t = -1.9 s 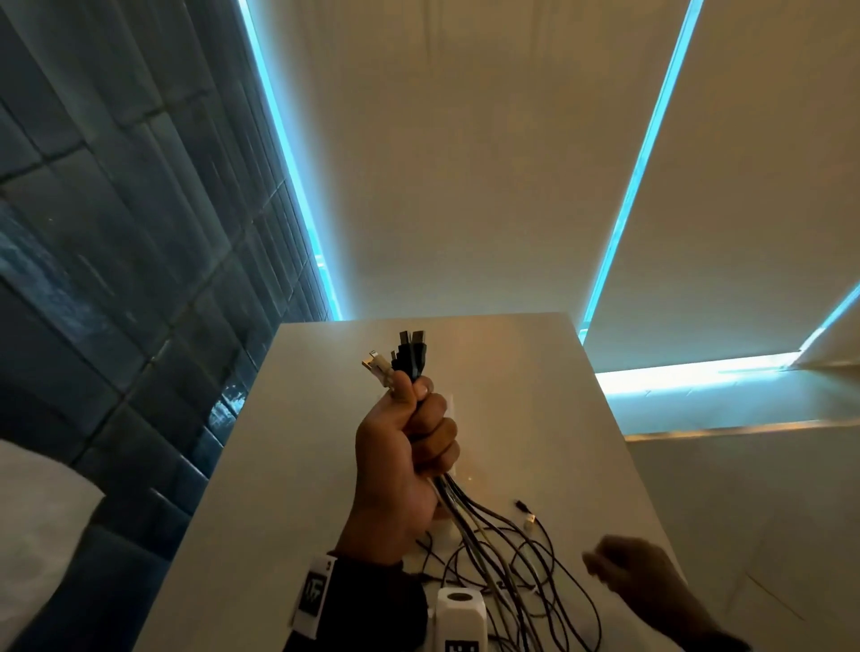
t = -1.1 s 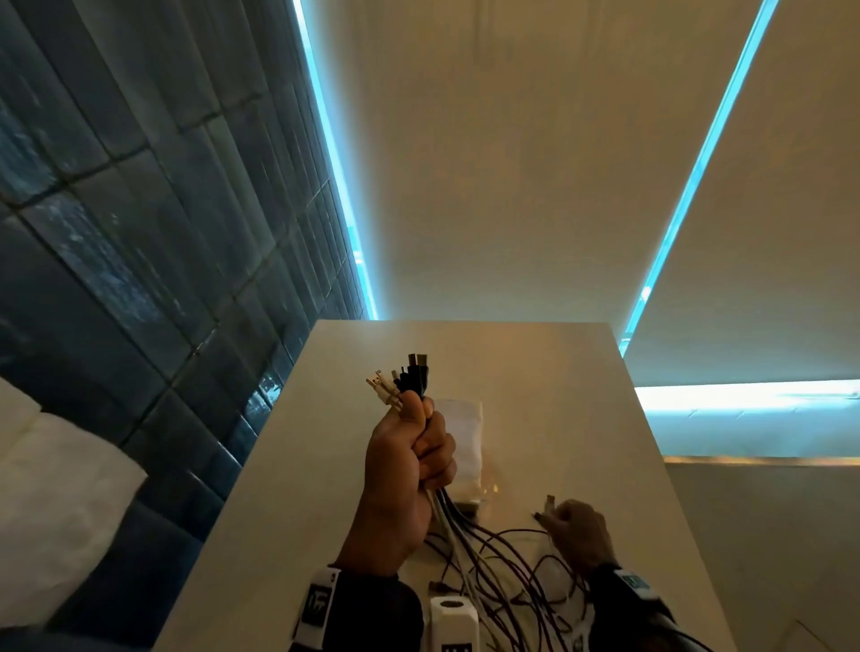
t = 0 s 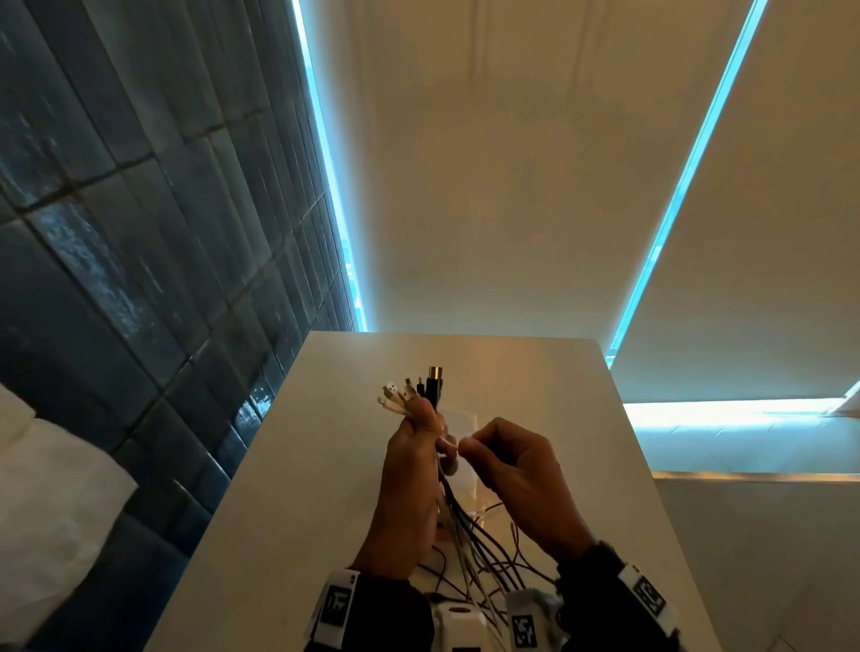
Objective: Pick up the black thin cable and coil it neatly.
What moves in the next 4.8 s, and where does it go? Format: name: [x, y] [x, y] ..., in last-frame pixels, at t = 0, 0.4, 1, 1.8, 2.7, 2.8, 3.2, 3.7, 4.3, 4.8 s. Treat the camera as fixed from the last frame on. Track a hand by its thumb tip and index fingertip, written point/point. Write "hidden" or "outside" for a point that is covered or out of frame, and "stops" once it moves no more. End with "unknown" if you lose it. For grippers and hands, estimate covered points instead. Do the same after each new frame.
bundle of black and white cables: [435, 470] [426, 470] [414, 466] [405, 456] [327, 514] [326, 519] [331, 524] [374, 512] [419, 495] [419, 494]
thin black cable: [568, 584] [568, 584] [568, 584] [568, 584] [568, 584] [568, 584] [518, 641] [489, 611] [474, 559] [465, 563]
thin white cable: [454, 446] [457, 485] [457, 485] hidden hidden hidden hidden hidden hidden hidden
left hand: [419, 396]/[448, 434] [416, 389]/[426, 436] [400, 391]/[414, 426] [379, 365]/[393, 400] [308, 406]/[323, 445] [306, 409]/[316, 450] [311, 418]/[322, 459] [390, 428]/[379, 462] [433, 422]/[436, 453] [407, 414]/[436, 444]
right hand: [462, 442]/[462, 455] [470, 490]/[471, 512] [491, 481]/[490, 499] [442, 513]/[449, 549] [442, 635]/[434, 608] [443, 638]/[441, 611] [446, 631]/[442, 600] [466, 493]/[463, 492] [454, 458]/[456, 471] [443, 465]/[440, 484]

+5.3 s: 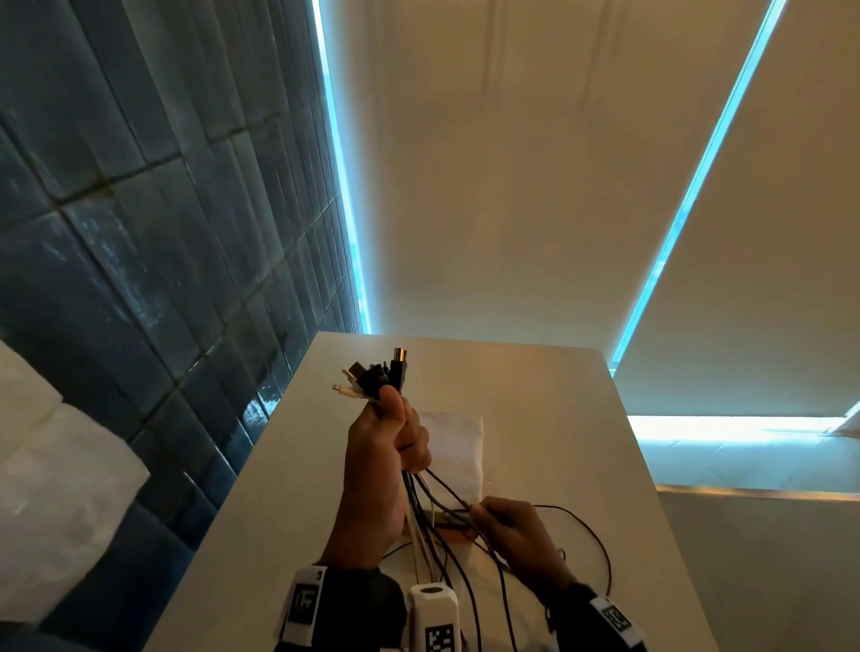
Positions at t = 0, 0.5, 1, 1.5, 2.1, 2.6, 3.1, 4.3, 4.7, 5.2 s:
bundle of black and white cables: [406, 468] [420, 473] [421, 464] [419, 461] [423, 468] [424, 462] [413, 460] [414, 462] [414, 465] [411, 469]
thin black cable: [497, 524] [482, 461] [464, 479] [471, 507] [483, 440] [460, 454] [453, 473] [442, 453] [441, 463] [442, 469]
left hand: [391, 384]/[404, 429] [412, 393]/[427, 434] [401, 380]/[417, 420] [406, 380]/[424, 416] [408, 381]/[424, 417] [404, 382]/[429, 410] [393, 374]/[409, 415] [390, 385]/[416, 410] [393, 381]/[413, 420] [394, 384]/[411, 420]
right hand: [470, 507]/[477, 538] [485, 447]/[477, 460] [465, 483]/[462, 503] [475, 525]/[476, 543] [496, 450]/[493, 470] [470, 461]/[469, 485] [459, 487]/[463, 511] [446, 463]/[446, 485] [449, 482]/[453, 507] [467, 514]/[473, 541]

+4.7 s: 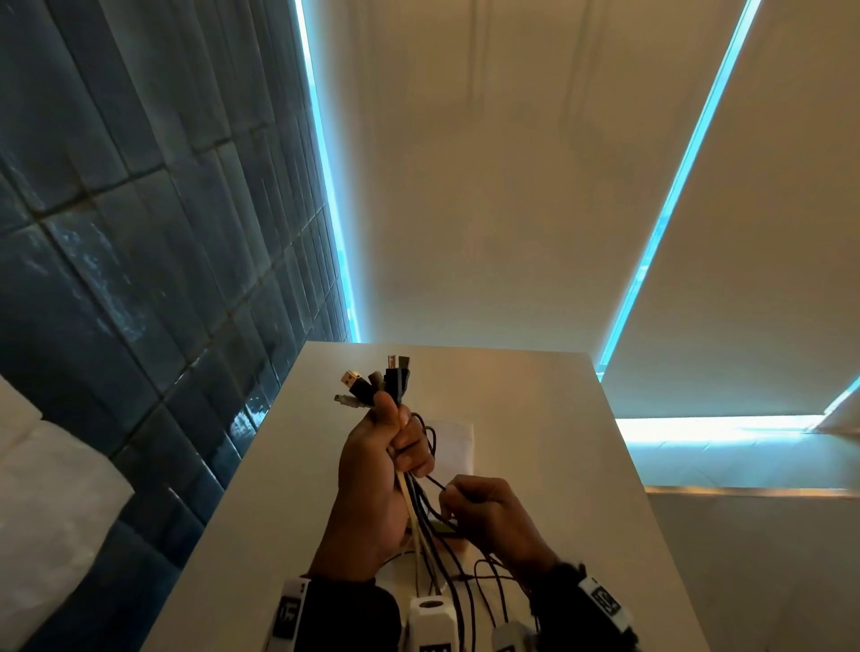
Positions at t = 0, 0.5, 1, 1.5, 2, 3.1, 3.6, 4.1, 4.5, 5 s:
thin black cable: [433, 470] [433, 477] [443, 443] [428, 471] [431, 470] [436, 449] [437, 455] [423, 450] [421, 458] [440, 452]
left hand: [384, 390]/[404, 429] [385, 393]/[402, 429] [391, 400]/[412, 430] [373, 394]/[395, 422] [383, 391]/[399, 431] [409, 395]/[439, 418] [396, 389]/[416, 423] [374, 387]/[393, 429] [376, 387]/[390, 428] [404, 397]/[437, 419]
right hand: [442, 490]/[446, 514] [460, 522]/[466, 548] [457, 429]/[453, 452] [436, 486]/[443, 511] [452, 507]/[462, 525] [445, 448]/[441, 471] [453, 473]/[455, 506] [462, 496]/[470, 531] [486, 479]/[481, 500] [446, 466]/[437, 478]

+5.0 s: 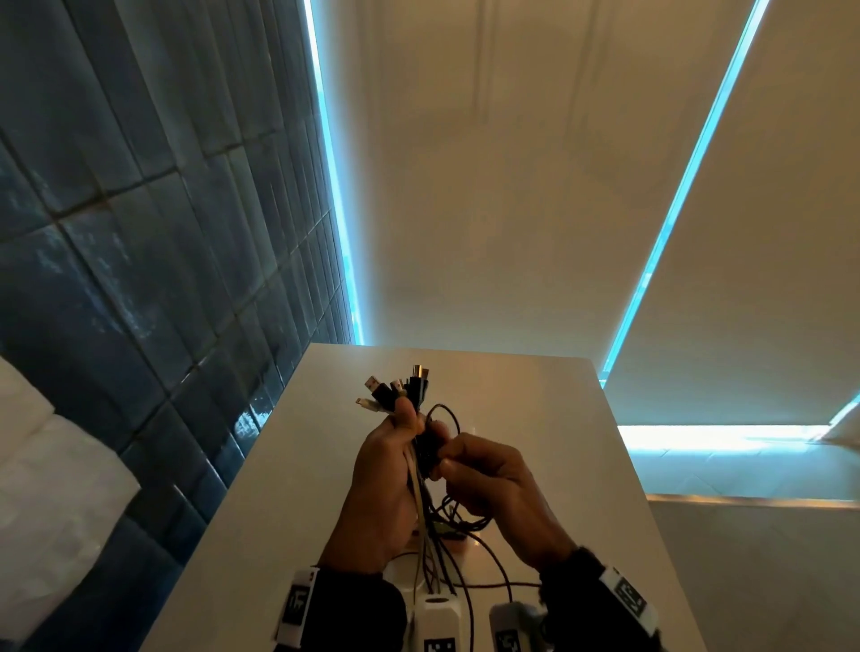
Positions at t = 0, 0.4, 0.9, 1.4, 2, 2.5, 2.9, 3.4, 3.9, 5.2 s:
bundle of black and white cables: [417, 481] [404, 471] [398, 469] [398, 470] [412, 473] [400, 468] [401, 473] [391, 475] [408, 476] [406, 476]
thin black cable: [441, 450] [428, 444] [420, 441] [418, 445] [433, 434] [422, 432] [423, 437] [414, 442] [432, 439] [427, 443]
left hand: [407, 397]/[438, 419] [377, 385]/[401, 416] [366, 388]/[391, 417] [373, 387]/[393, 413] [397, 393]/[427, 414] [373, 382]/[385, 418] [373, 387]/[386, 423] [368, 393]/[379, 429] [394, 395]/[413, 426] [384, 394]/[395, 429]
right hand: [447, 464]/[438, 476] [458, 477]/[456, 508] [474, 501]/[480, 535] [490, 495]/[485, 513] [429, 455]/[428, 476] [467, 481]/[476, 515] [475, 494]/[480, 525] [486, 521]/[488, 548] [462, 429]/[456, 443] [480, 510]/[481, 539]

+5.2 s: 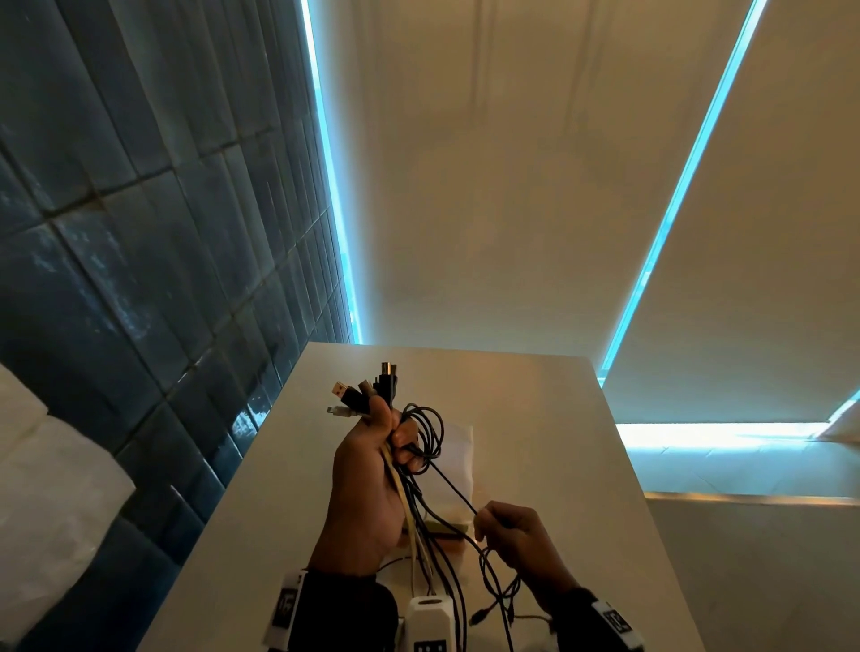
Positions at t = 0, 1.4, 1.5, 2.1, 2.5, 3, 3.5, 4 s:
bundle of black and white cables: [402, 477] [412, 482] [412, 483] [391, 485] [383, 481] [387, 476] [394, 474] [401, 469]
thin black cable: [423, 444] [438, 443] [437, 444] [411, 441] [400, 443] [405, 437] [413, 436] [422, 431]
left hand: [380, 395]/[391, 430] [395, 400]/[402, 437] [393, 401]/[401, 439] [363, 395]/[374, 432] [354, 396]/[363, 435] [360, 389]/[371, 430] [370, 388]/[378, 430] [384, 383]/[390, 422]
right hand: [478, 510]/[478, 539] [460, 485]/[470, 521] [463, 490]/[476, 526] [491, 549]/[487, 531] [554, 498]/[549, 494] [502, 532]/[499, 535] [485, 548]/[489, 546] [476, 461]/[470, 485]

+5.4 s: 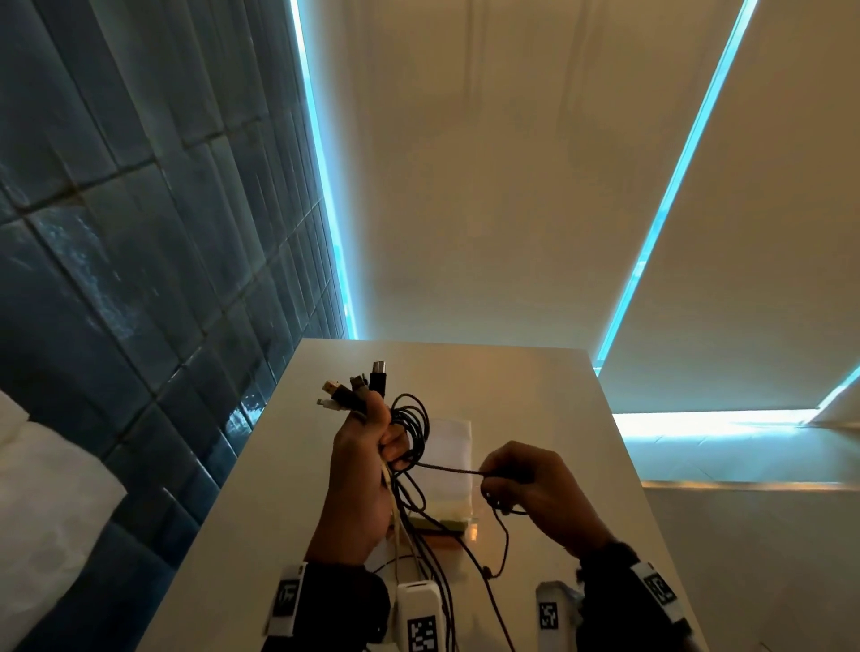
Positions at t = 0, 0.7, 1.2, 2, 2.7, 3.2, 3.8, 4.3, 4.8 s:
bundle of black and white cables: [392, 477] [429, 479] [432, 482] [435, 482] [435, 481] [433, 478] [423, 473] [421, 475] [384, 479]
thin black cable: [411, 437] [466, 436] [469, 446] [471, 444] [470, 432] [477, 441] [455, 427] [453, 425] [411, 431]
left hand: [377, 390]/[378, 426] [471, 439]/[459, 426] [463, 434]/[461, 413] [472, 432]/[453, 441] [476, 431]/[455, 443] [458, 417]/[461, 430] [430, 392]/[412, 431] [422, 400]/[416, 430] [374, 396]/[371, 418]
right hand: [487, 482]/[484, 474] [511, 413]/[482, 412] [492, 454]/[476, 430] [489, 449]/[475, 446] [484, 433]/[491, 435] [507, 429]/[503, 440] [550, 421]/[550, 429] [535, 423]/[508, 409] [607, 416]/[623, 447]

